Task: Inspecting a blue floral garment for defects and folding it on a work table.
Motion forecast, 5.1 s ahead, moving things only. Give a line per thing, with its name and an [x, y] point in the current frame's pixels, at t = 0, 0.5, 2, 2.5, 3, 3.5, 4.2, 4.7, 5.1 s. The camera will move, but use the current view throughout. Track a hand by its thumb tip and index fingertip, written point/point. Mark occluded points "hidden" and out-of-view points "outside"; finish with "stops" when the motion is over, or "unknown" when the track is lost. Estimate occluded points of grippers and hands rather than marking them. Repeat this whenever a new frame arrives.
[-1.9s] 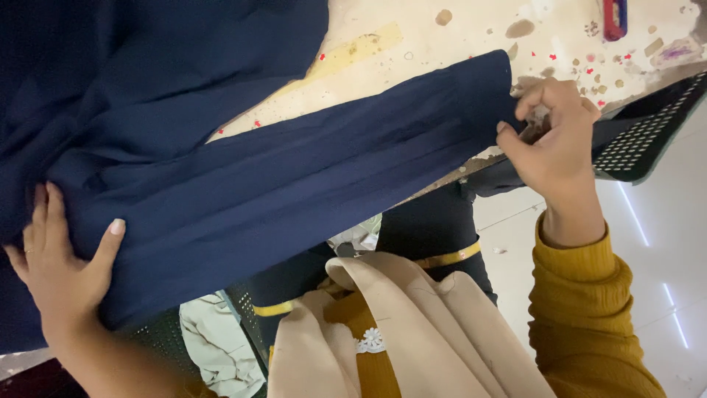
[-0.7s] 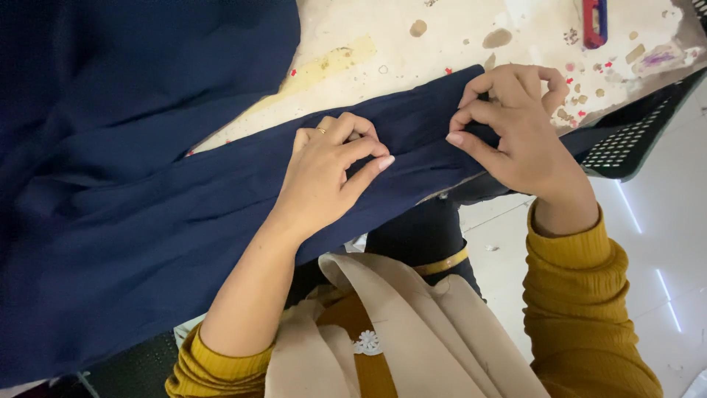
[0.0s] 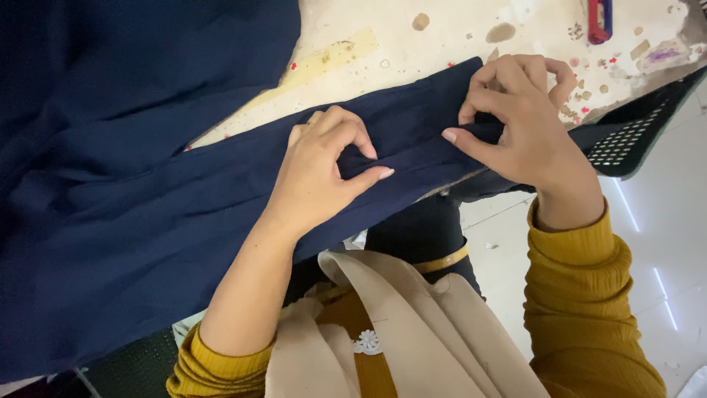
navy blue long-sleeved garment: [133, 166] [134, 169] [120, 156] [109, 158] [118, 169] [110, 171] outside outside outside
left hand: [389, 171]/[368, 161] [401, 154]/[399, 156] [380, 160]/[363, 159] [340, 166]/[323, 150] [108, 259]/[81, 217] [103, 257]/[76, 220] [297, 67]/[247, 16] [284, 106]/[273, 137] [294, 110]/[284, 141]
right hand: [445, 132]/[468, 129] [442, 133]/[463, 113] [457, 122]/[476, 106] [461, 103]/[501, 93] [461, 103]/[504, 88] [465, 98]/[494, 96] [306, 36]/outside [330, 101]/[343, 118] [332, 108]/[351, 123]

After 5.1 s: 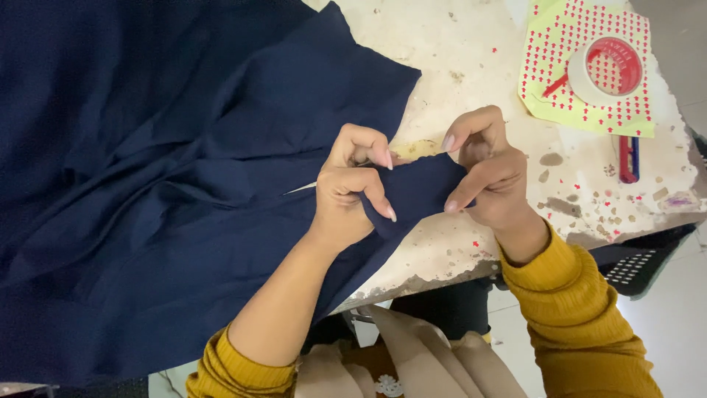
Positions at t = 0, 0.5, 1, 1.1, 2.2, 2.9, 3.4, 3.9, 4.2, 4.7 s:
navy blue long-sleeved garment: [177, 182] [143, 196] [170, 145] [198, 160] [310, 95] [317, 114] [314, 112] [315, 110] [318, 108] [337, 110]
left hand: [414, 192]/[396, 211] [298, 115]/[232, 80] [155, 318]/[117, 279] [247, 309]/[213, 257] [209, 329]/[147, 274] outside [107, 363]/[105, 350] [126, 331]/[105, 350] [159, 338]/[97, 339] outside
right hand: [439, 195]/[449, 209] [387, 227]/[380, 184] [378, 188]/[353, 154] [355, 185]/[323, 147] [409, 126]/[397, 109] [394, 137]/[378, 125] [396, 136]/[381, 127] [396, 133]/[380, 125] [396, 132]/[381, 124] [398, 144]/[392, 144]

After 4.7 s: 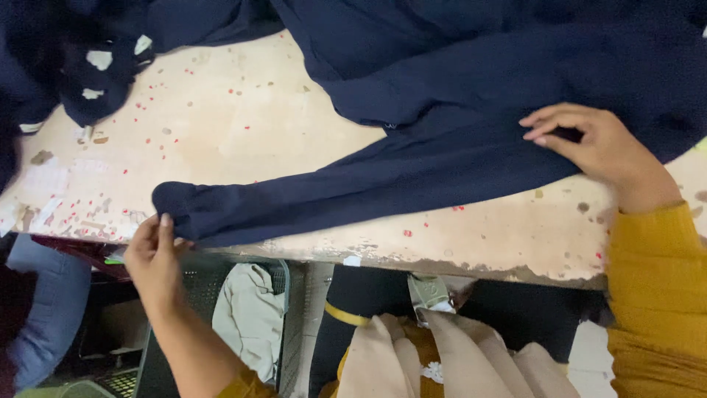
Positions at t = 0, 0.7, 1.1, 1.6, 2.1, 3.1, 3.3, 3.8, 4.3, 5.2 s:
navy blue long-sleeved garment: [497, 94] [494, 96] [493, 94] [484, 99] [483, 108] [471, 113] [477, 110] [464, 109] [466, 115] [483, 99]
left hand: [166, 222]/[169, 224] [234, 214]/[247, 225] [204, 215]/[215, 215] [250, 257]/[258, 257] [232, 184]/[268, 219] [250, 204]/[245, 179] [255, 209]/[247, 180] [270, 218]/[261, 187] [274, 224]/[266, 197] [263, 212]/[226, 181]
right hand: [537, 142]/[530, 140] [620, 93]/[606, 87] stops

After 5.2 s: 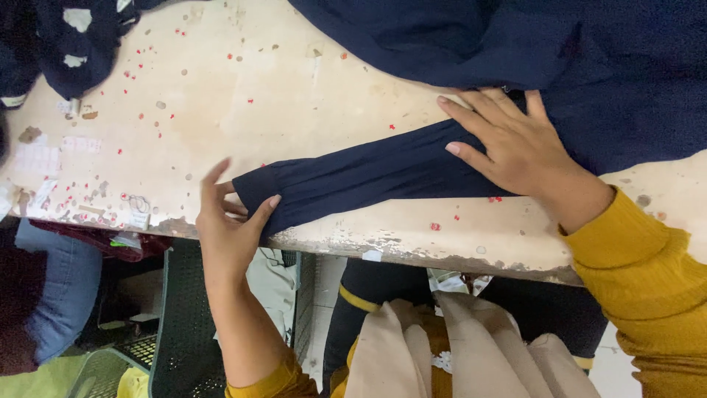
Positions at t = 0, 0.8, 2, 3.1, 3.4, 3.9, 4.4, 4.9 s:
navy blue long-sleeved garment: [541, 66] [694, 4] [584, 39] [584, 10] [587, 14] [603, 3] [491, 50] [457, 142]
left hand: [272, 200]/[229, 165] [489, 128]/[548, 49] [567, 122]/[552, 30] [490, 100]/[472, 133] [484, 100]/[464, 134] [542, 112]/[573, 59] [283, 161]/[263, 92] [281, 161]/[256, 115]
right hand: [452, 147]/[444, 100] [503, 131]/[518, 114] [582, 72]/[607, 101] [530, 124]/[544, 146] [528, 127]/[543, 148] [529, 128]/[535, 132] outside [701, 172]/[697, 125]

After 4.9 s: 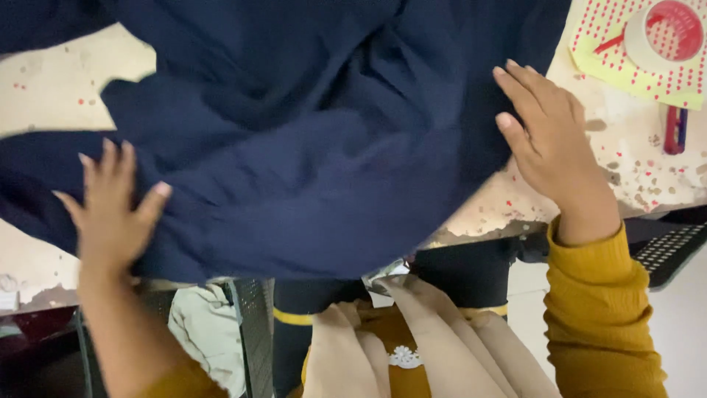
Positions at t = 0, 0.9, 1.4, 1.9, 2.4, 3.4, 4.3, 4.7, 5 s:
navy blue long-sleeved garment: [320, 133] [313, 140] [310, 145] [305, 151] [306, 151] [305, 139] [297, 133] stops
left hand: [164, 188]/[126, 147] [248, 259]/[253, 236] [261, 250]/[274, 254] [310, 273]/[303, 255] [280, 263]/[296, 269] [277, 186]/[275, 156] [338, 178]/[375, 157] [331, 174]/[374, 157] [328, 178]/[375, 158]
right hand: [507, 117]/[499, 81] [414, 223]/[392, 206] [382, 222]/[373, 224] [360, 231]/[367, 229] [363, 244]/[362, 247] [396, 210]/[395, 202] [328, 217]/[332, 200] [349, 207]/[329, 196] [355, 212]/[339, 203]

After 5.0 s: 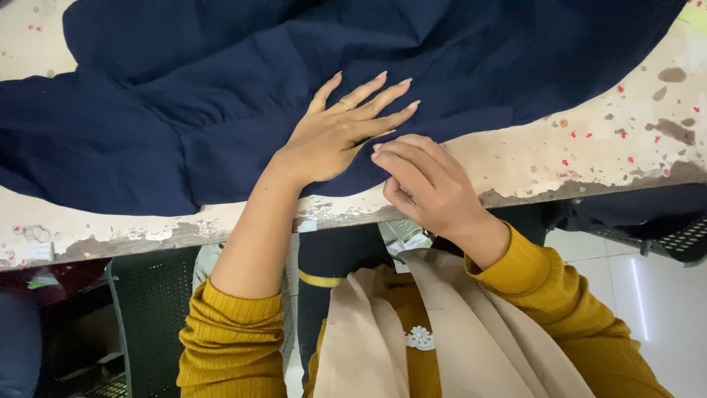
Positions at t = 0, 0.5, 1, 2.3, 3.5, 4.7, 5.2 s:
left hand: [362, 133]/[415, 110] [391, 139]/[417, 107] [391, 140]/[417, 109] [394, 147]/[417, 110] [391, 140]/[415, 112] [387, 126]/[412, 108] [344, 181]/[296, 136]
right hand: [393, 168]/[377, 158] [407, 188]/[402, 178] [394, 193]/[390, 176] [440, 176]/[430, 169] [393, 180]/[423, 146] [443, 152]/[412, 149] [439, 132]/[411, 129]

